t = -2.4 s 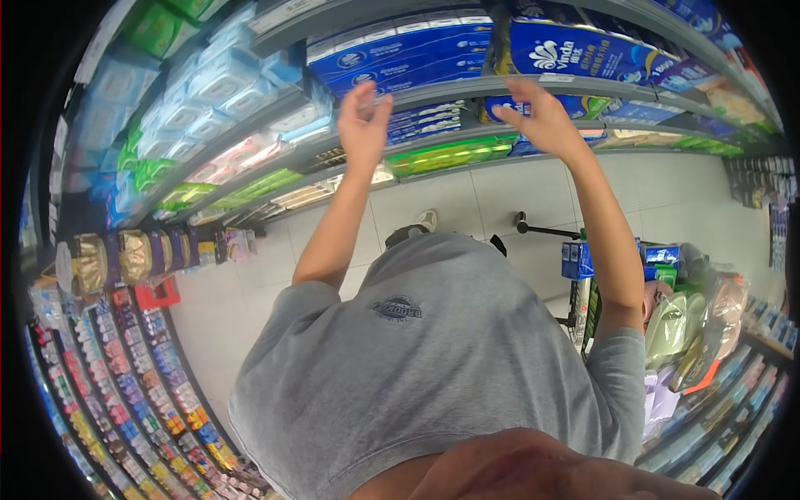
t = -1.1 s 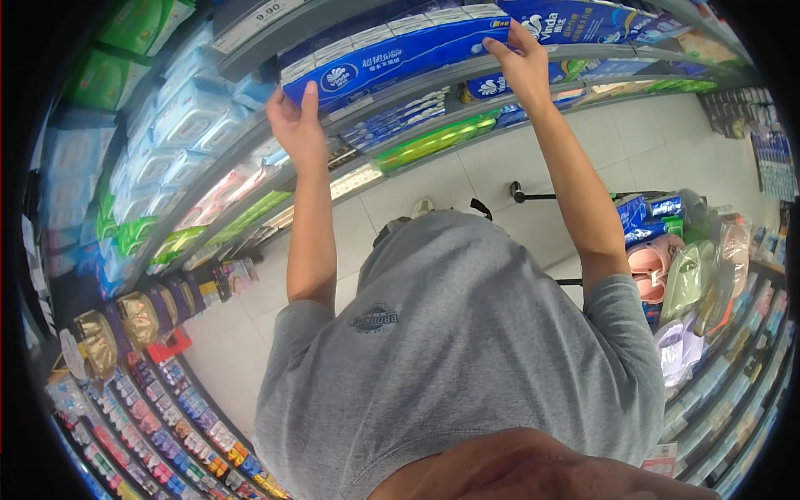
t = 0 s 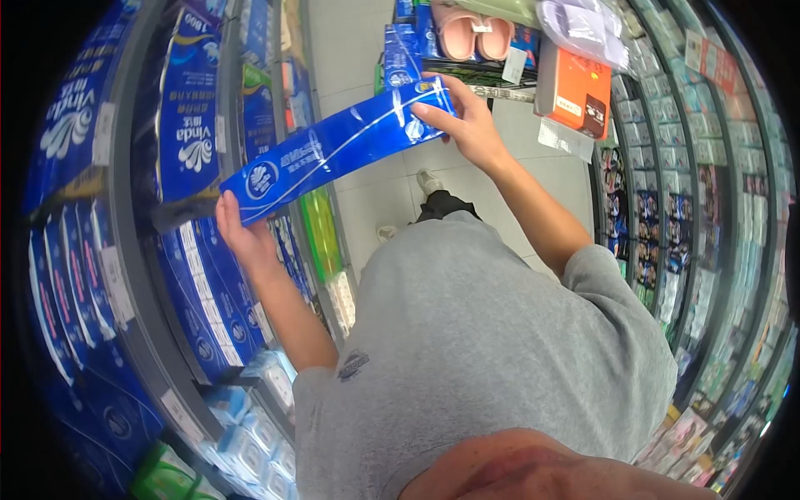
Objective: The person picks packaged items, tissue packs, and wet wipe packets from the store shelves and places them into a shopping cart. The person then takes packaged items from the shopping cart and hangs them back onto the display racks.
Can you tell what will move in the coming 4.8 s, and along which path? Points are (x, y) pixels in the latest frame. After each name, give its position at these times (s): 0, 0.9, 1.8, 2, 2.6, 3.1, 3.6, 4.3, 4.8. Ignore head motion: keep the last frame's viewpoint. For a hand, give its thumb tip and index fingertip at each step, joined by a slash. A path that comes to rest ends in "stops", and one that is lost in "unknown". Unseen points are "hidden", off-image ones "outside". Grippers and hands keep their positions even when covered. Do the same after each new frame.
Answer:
long blue Vinda tissue pack: (338, 146) (454, 62) (460, 57) (461, 58) (444, 48) stops
long blue Vinda tissue pack: (215, 294) (215, 294) (215, 294) (215, 294) (215, 294) (215, 294) (215, 294) (216, 306) (219, 317)
left hand: (225, 194)/(235, 183) (385, 15)/(378, 23) (396, 9)/(392, 17) (394, 9)/(390, 19) (342, 65)/(344, 67) (292, 236)/(294, 235) (253, 367)/(240, 384) (242, 353)/(231, 364) (248, 365)/(236, 378)
right hand: (416, 110)/(424, 80) (508, 92)/(509, 95) (508, 89)/(509, 88) (506, 90)/(508, 87) (494, 110)/(498, 102) (362, 180)/(362, 174) (228, 256)/(211, 235) (207, 243)/(194, 235) (208, 244)/(193, 240)

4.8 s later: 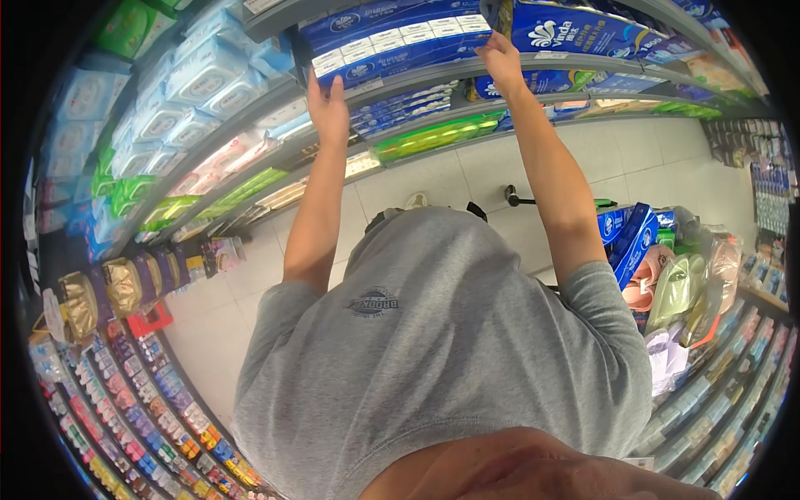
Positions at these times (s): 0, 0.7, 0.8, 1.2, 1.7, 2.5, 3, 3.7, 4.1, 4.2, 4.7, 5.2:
long blue Vinda tissue pack: (400, 49) (448, 81) (478, 86) (573, 145) (636, 266) (634, 280) (633, 280) (642, 274) stops
left hand: (339, 78)/(318, 64) (337, 69)/(349, 67) (369, 66)/(378, 61) (510, 70)/(512, 71) (664, 201)/(659, 195) (671, 236)/(665, 230) (673, 228)/(664, 224) (652, 199)/(646, 205) (546, 138)/(541, 151) (526, 121)/(522, 135) (398, 119)/(404, 129) (358, 87)/(326, 76)
right hand: (475, 46)/(476, 30) (533, 94)/(544, 81) (555, 110)/(565, 100) (622, 202)/(627, 194) (624, 324)/(618, 319) (621, 325)/(606, 324) (617, 323)/(604, 321) (610, 323)/(607, 325) (581, 271)/(572, 282) (571, 251)/(564, 264) (496, 175)/(501, 187) (467, 53)/(483, 36)

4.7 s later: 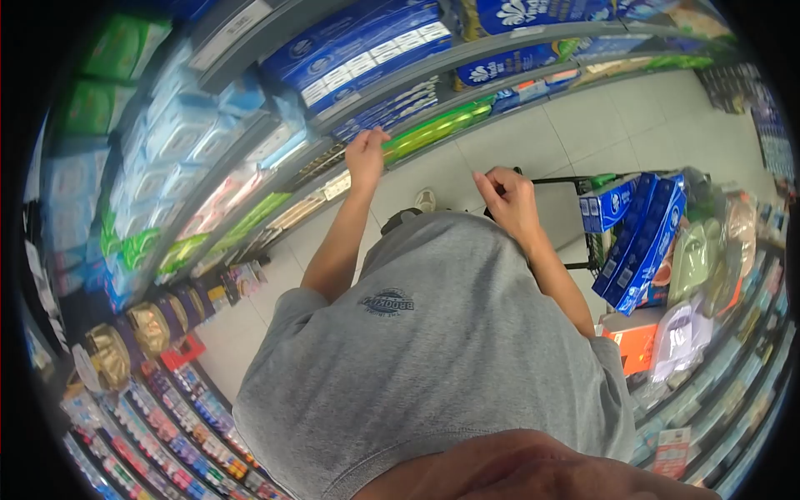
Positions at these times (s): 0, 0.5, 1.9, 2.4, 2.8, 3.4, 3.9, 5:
long blue Vinda tissue pack: (376, 66) (371, 67) (395, 63) (581, 110) (623, 210) (657, 254) stops
left hand: (378, 132)/(386, 140) (331, 109)/(299, 105) (341, 105)/(314, 91) (465, 78)/(468, 63) (594, 131)/(595, 121) (694, 179)/(690, 185) (687, 182)/(683, 175) (696, 184)/(686, 184)
right hand: (478, 175)/(487, 186) (431, 51)/(443, 30) (472, 52)/(491, 28) (658, 172)/(702, 171) (658, 285)/(660, 286) (649, 317)/(638, 318) (652, 313)/(639, 314) (645, 319)/(636, 312)

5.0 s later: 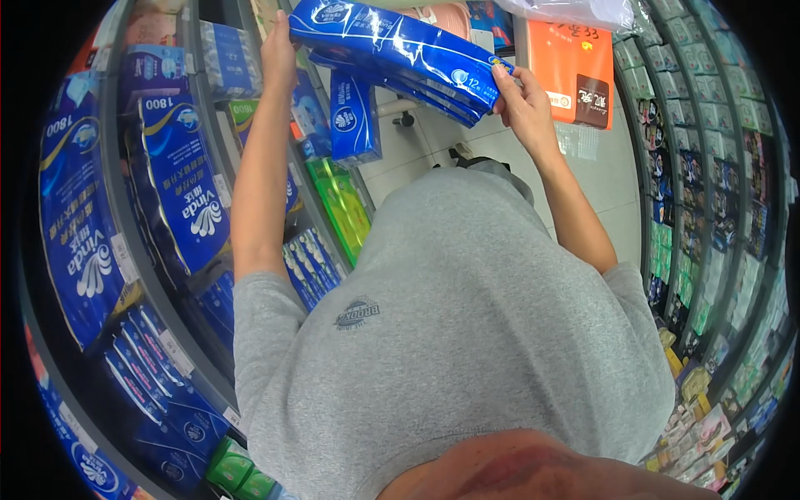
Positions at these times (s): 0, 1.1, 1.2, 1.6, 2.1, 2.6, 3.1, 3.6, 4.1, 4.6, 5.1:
left hand: (279, 16)/(298, 15) (283, 216)/(299, 234) (300, 247)/(313, 260) (320, 274)/(332, 286) (391, 283)/(402, 291) (469, 294)/(469, 298) (506, 248)/(504, 251) (509, 210)/(510, 219) (522, 230)/(527, 236) (620, 188)/(618, 189) (779, 198)/(778, 187)
right hand: (495, 71)/(496, 74) (363, 231)/(389, 228) (345, 247)/(374, 242) (311, 323)/(335, 316) (453, 229)/(467, 226) (623, 274)/(622, 279) (613, 242)/(612, 246) (636, 170)/(634, 174) (633, 135)/(633, 139) (649, 147)/(651, 149) (617, 136)/(617, 134)

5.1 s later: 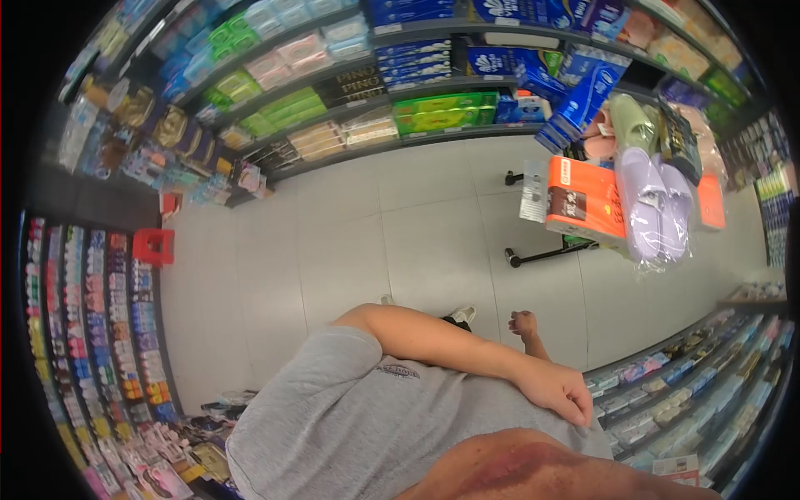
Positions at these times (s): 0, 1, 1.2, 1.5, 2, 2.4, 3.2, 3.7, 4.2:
left hand: (578, 425)/(583, 430) (290, 381)/(305, 389) (251, 327)/(267, 337) (232, 240)/(245, 246) (254, 148)/(262, 146) (235, 248)/(236, 251) (177, 74)/(175, 69) (208, 40)/(205, 31) (208, 42)/(206, 33)
right hand: (513, 313)/(513, 317) (397, 295)/(401, 299) (386, 280)/(390, 284) (370, 249)/(374, 253) (332, 162)/(337, 164) (332, 159)/(336, 162) (210, 71)/(214, 69) (214, 35)/(209, 24) (219, 35)/(214, 25)

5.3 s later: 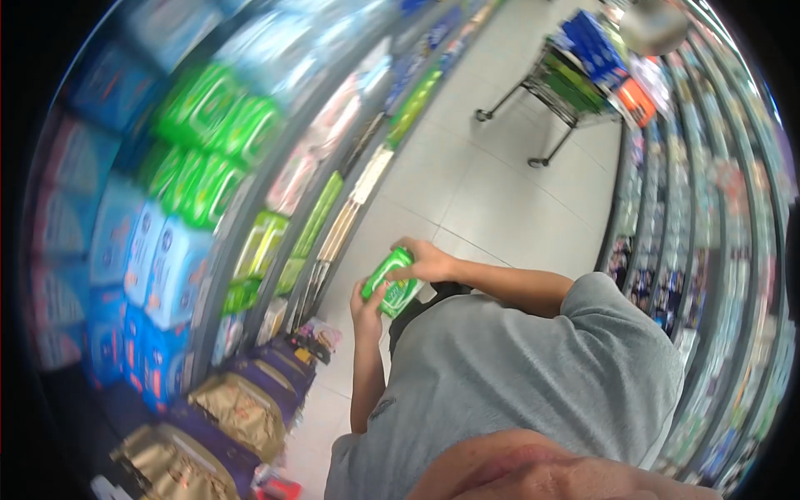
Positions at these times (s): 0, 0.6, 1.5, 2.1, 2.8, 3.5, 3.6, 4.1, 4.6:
green wet wipes packet: (394, 281) (526, 242) (634, 242) (649, 212) (656, 167) (643, 93) (638, 80) (605, 44) (595, 41)
left hand: (380, 284)/(373, 275) (584, 248)/(576, 238) (673, 229)/(666, 226) (681, 194)/(674, 192) (687, 150)/(680, 151) (683, 94)/(671, 80) (681, 88)/(674, 71) (662, 57)/(658, 44) (651, 50)/(646, 41)
right hand: (390, 275)/(395, 247) (600, 248)/(593, 235) (679, 236)/(673, 236) (686, 199)/(681, 200) (689, 152)/(685, 153) (680, 87)/(675, 86) (678, 76)/(672, 74) (663, 56)/(654, 40) (652, 49)/(644, 34)

